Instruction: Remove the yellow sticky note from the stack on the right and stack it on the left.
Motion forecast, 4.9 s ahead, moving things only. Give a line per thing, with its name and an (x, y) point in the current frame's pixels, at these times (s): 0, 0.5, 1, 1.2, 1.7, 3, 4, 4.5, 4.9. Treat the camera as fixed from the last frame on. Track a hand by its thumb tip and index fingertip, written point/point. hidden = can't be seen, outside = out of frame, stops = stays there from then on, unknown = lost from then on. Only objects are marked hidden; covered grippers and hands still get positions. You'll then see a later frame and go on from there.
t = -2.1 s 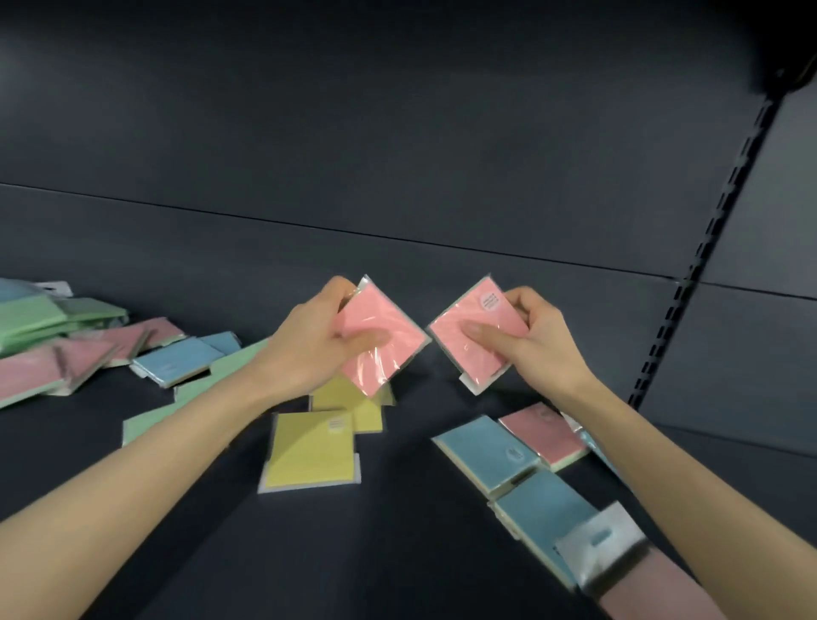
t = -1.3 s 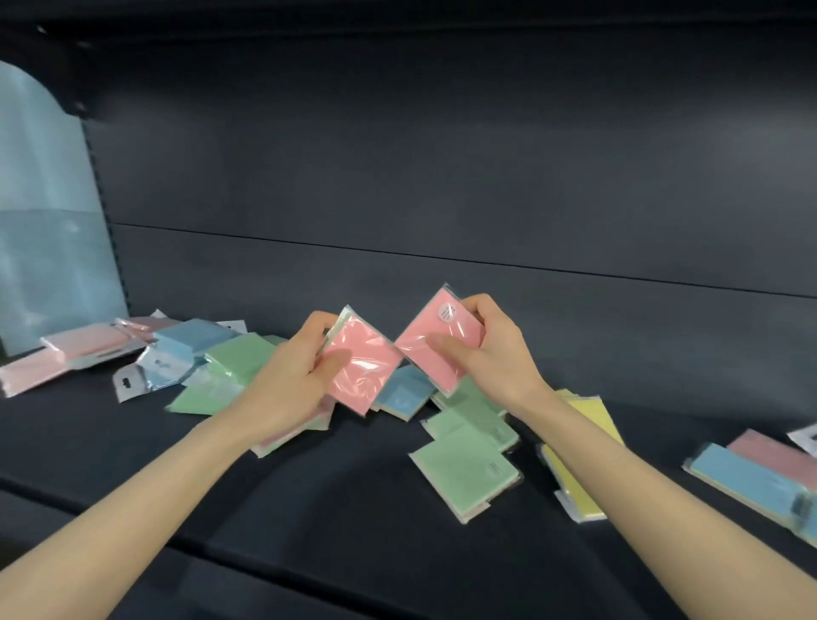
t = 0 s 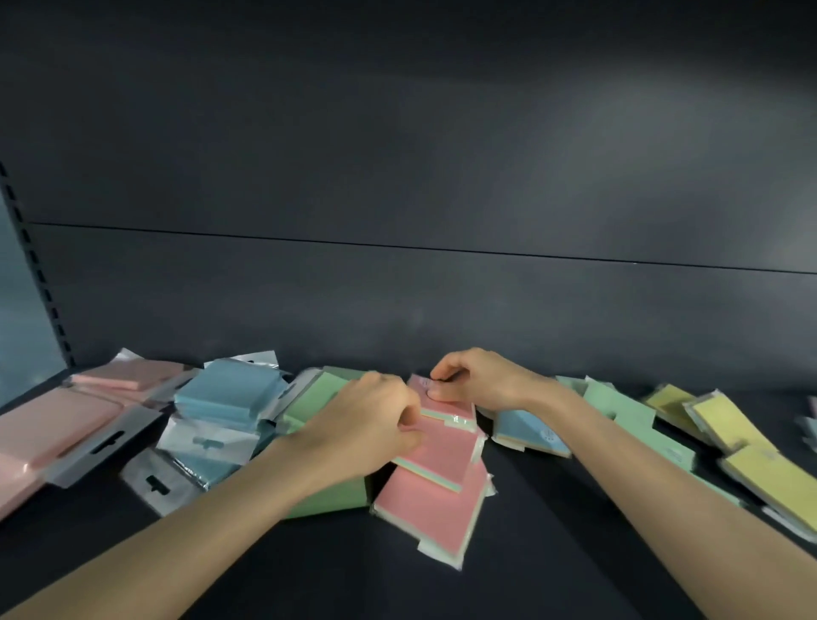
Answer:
bright pink sticky note pad: (438, 450) (419, 443) stops
blue sticky note pad: outside outside outside outside outside outside (622, 448) (548, 460) (547, 473)
blue sticky note pad: outside outside outside outside outside outside (730, 434) (600, 399) (544, 417)
left hand: (426, 422)/(418, 416) (547, 368)/(543, 317) (804, 429)/(772, 360) outside outside outside (605, 413)/(600, 394) (550, 433)/(522, 402) (534, 462)/(522, 401)
right hand: (424, 389)/(428, 379) (575, 356)/(566, 318) outside/(791, 363) outside outside outside (713, 390)/(731, 376) (596, 381)/(597, 355) (540, 401)/(536, 375)

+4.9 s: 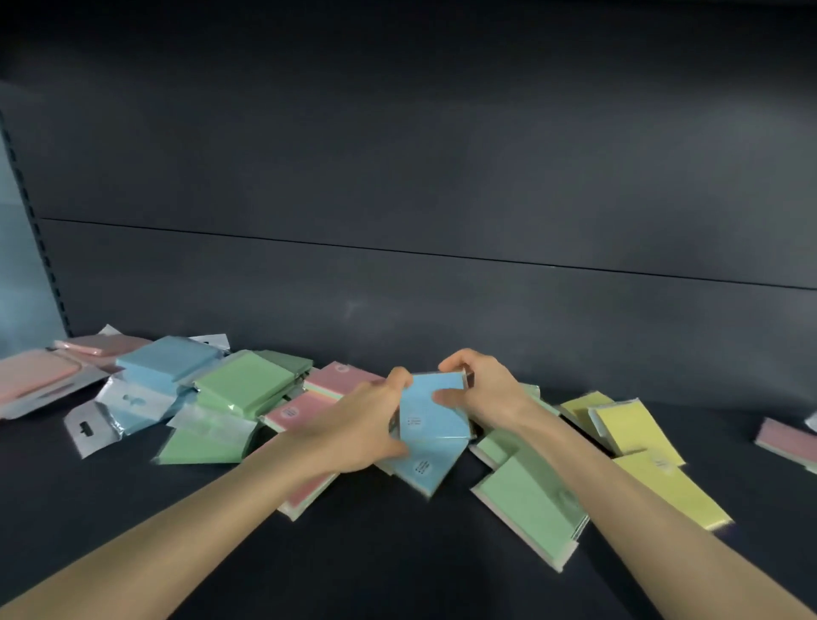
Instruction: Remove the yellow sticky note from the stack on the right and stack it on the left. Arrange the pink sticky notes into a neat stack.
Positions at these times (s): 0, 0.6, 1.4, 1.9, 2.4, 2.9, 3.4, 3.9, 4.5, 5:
bright pink sticky note pad: (789, 442) (789, 442) (789, 442) (812, 449) (798, 440) outside outside outside outside (512, 544)
blue sticky note pack with hang tab: outside outside outside outside outside outside outside outside outside (642, 480)
pale pink sticky note pack with hang tab: outside outside outside outside outside outside outside outside outside (597, 555)
left hand: (407, 444)/(410, 389) (493, 368)/(503, 327) outside outside/(787, 433) outside/(798, 439) outside outside outside outside (497, 522)/(507, 511)
right hand: (432, 391)/(438, 368) (539, 360)/(538, 322) outside outside outside outside outside outside outside (609, 471)/(667, 416)

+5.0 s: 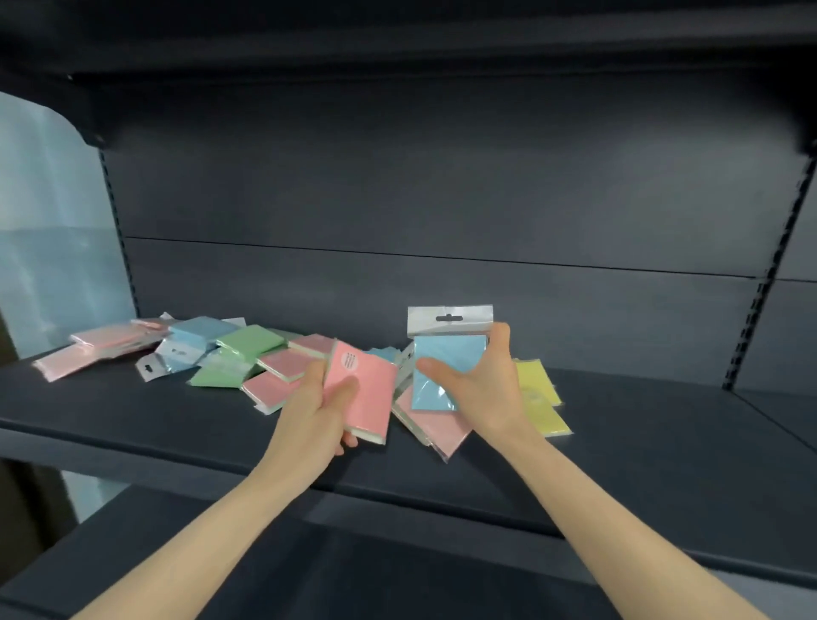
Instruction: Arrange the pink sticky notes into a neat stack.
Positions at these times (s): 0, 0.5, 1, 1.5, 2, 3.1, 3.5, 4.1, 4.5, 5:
bright pink sticky note pad: (359, 390) (327, 325) (314, 347) stops
blue sticky note pack with hang tab: (449, 367) (391, 316) (357, 306) (327, 301) (254, 302) (173, 340) (177, 349) stops
pale pink sticky note pack with hang tab: (437, 423) (380, 352) (345, 335) (286, 331) (169, 313) (91, 325) (71, 322) (58, 315) stops
pale pink sticky note pack with hang tab: hidden (158, 322) (158, 322) (158, 322) (158, 322) hidden hidden hidden (155, 317) (151, 295)
pale pink sticky note pack with hang tab: hidden hidden hidden hidden hidden hidden hidden hidden (142, 326) (130, 304)
left hand: (350, 377)/(358, 373) (323, 315)/(314, 305) (302, 335)/(296, 322) (291, 316)/(295, 302) (190, 304)/(176, 291) (115, 314)/(127, 303) (99, 306)/(112, 298) (139, 310)/(144, 311) (147, 314)/(161, 315) (127, 311)/(139, 297)
right hand: (422, 356)/(466, 330) (374, 306)/(404, 292) (347, 293)/(371, 283) (317, 285)/(344, 283) (244, 287)/(265, 278) (167, 327)/(178, 320) (151, 305)/(179, 285) (142, 312)/(172, 313) (144, 318)/(167, 319) (149, 293)/(163, 284)

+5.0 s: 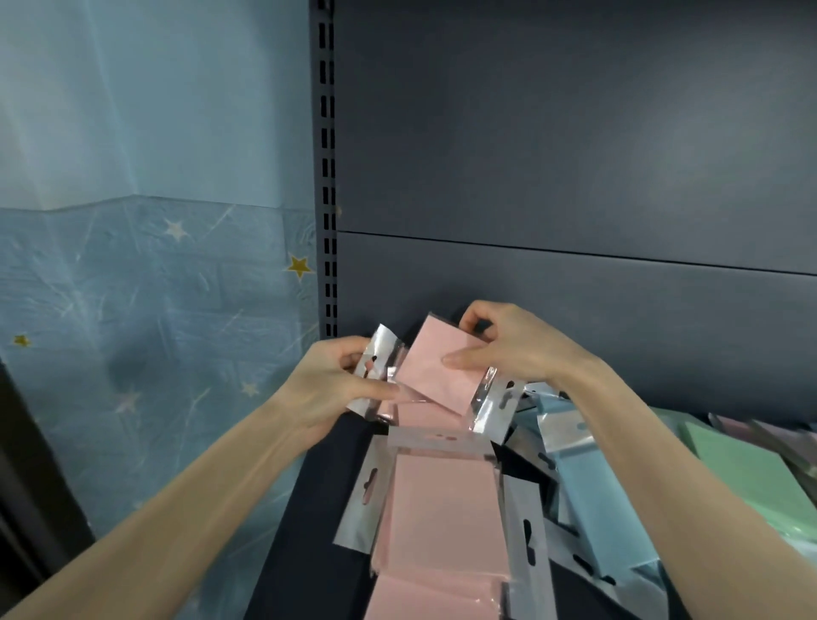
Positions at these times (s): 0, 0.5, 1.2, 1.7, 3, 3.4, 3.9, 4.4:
pale pink sticky note pack with hang tab: (444, 364) (451, 371) (424, 368) (431, 359) (429, 409) stops
pale pink sticky note pack with hang tab: (389, 381) (390, 382) (393, 367) (434, 355) (440, 410) stops
pale pink sticky note pack with hang tab: (431, 417) (431, 417) (431, 417) (431, 417) hidden (435, 469) (446, 465) (450, 444)
left hand: (400, 401)/(400, 364) (378, 358)/(386, 346) (396, 388)/(392, 348) (411, 383)/(406, 352) (442, 440)/(414, 419) (442, 501)/(413, 455) (427, 489)/(416, 416) (424, 500)/(410, 447)
right hand: (441, 360)/(460, 340) (453, 363)/(449, 338) (440, 354)/(444, 301) (453, 356)/(473, 328) (453, 424)/(463, 410) (437, 487)/(468, 465) (431, 498)/(439, 442) (442, 468)/(451, 412)

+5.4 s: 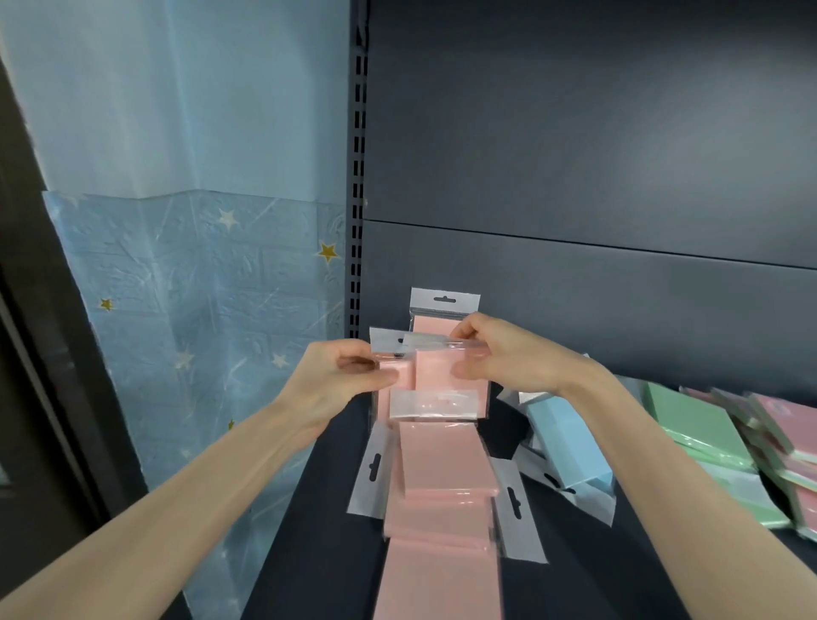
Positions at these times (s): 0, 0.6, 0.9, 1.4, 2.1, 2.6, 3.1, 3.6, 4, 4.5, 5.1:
pale pink sticky note pack with hang tab: (444, 454) (444, 454) (444, 454) (444, 454) (444, 454) (444, 454) (444, 454) (444, 454) (444, 454) (460, 443) (500, 436)
pale pink sticky note pack with hang tab: (451, 375) (444, 368) (443, 370) (438, 362) (444, 343) (446, 341) (444, 341) (445, 338) (463, 350) stops
pale pink sticky note pack with hang tab: (396, 377) (407, 371) (408, 372) (401, 361) (437, 343) (435, 342) (439, 342) (441, 339) (446, 338) hidden hidden
pale pink sticky note pack with hang tab: (438, 514) (438, 514) (438, 514) (438, 514) (438, 514) (438, 514) (438, 514) (438, 514) (438, 514) (438, 514) (398, 464)
left hand: (394, 379)/(394, 363) (426, 368)/(420, 351) (427, 375)/(418, 358) (419, 366)/(408, 316) (423, 354)/(424, 312) (424, 356)/(414, 331) (420, 352)/(418, 347) (416, 343)/(404, 332) (432, 408)/(423, 367) (440, 455)/(445, 371) (419, 470)/(404, 434)
right hand: (451, 367)/(448, 343) (458, 382)/(456, 338) (454, 378)/(451, 337) (443, 374)/(451, 314) (466, 361)/(475, 339) (465, 351)/(478, 326) (461, 353)/(471, 350) (469, 340)/(484, 333) (473, 382)/(475, 348) (477, 452)/(500, 375) (512, 437)/(516, 376)

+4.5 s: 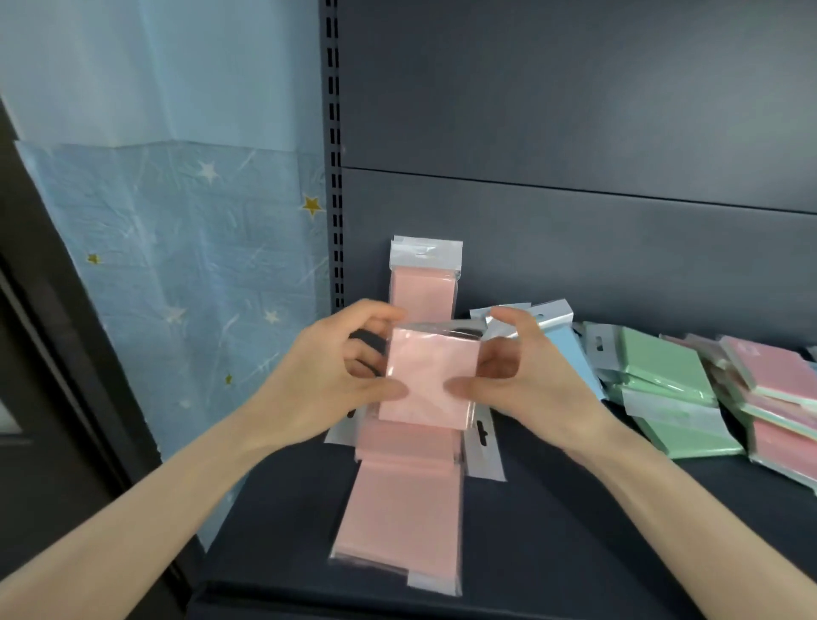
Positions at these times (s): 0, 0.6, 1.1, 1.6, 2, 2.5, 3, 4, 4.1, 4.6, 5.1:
pale pink sticky note pack with hang tab: (430, 377) (466, 369) (424, 362) (417, 300) (422, 297) (421, 295) (410, 304) stops
pale pink sticky note pack with hang tab: (406, 432) (370, 396) (383, 357) (417, 298) (422, 298) (423, 298) (420, 298) hidden hidden hidden hidden
pale pink sticky note pack with hang tab: hidden (419, 432) (419, 432) (419, 432) (419, 432) (419, 432) (419, 417) (450, 357) (448, 363) (447, 364) (417, 354)
pale pink sticky note pack with hang tab: (401, 516) (401, 516) (401, 516) (401, 516) (401, 516) (401, 516) (401, 516) (362, 401) (365, 400) (385, 376) (411, 350)
left hand: (410, 387)/(414, 309) (390, 401)/(378, 370) (406, 369)/(398, 346) (397, 309)/(395, 303) (405, 323)/(396, 300) (398, 311)/(380, 286) (407, 439)/(414, 365) (360, 409)/(352, 362) (348, 397)/(358, 364) (385, 386)/(399, 327) (393, 364)/(391, 296)
right hand: (446, 386)/(472, 316) (478, 370)/(487, 316) (436, 365)/(455, 329) (455, 301)/(454, 294) (450, 316)/(462, 284) (445, 302)/(465, 277) (427, 431)/(431, 375) (457, 371)/(458, 352) (453, 380)/(447, 350) (446, 361)/(439, 344) (445, 346)/(446, 311)

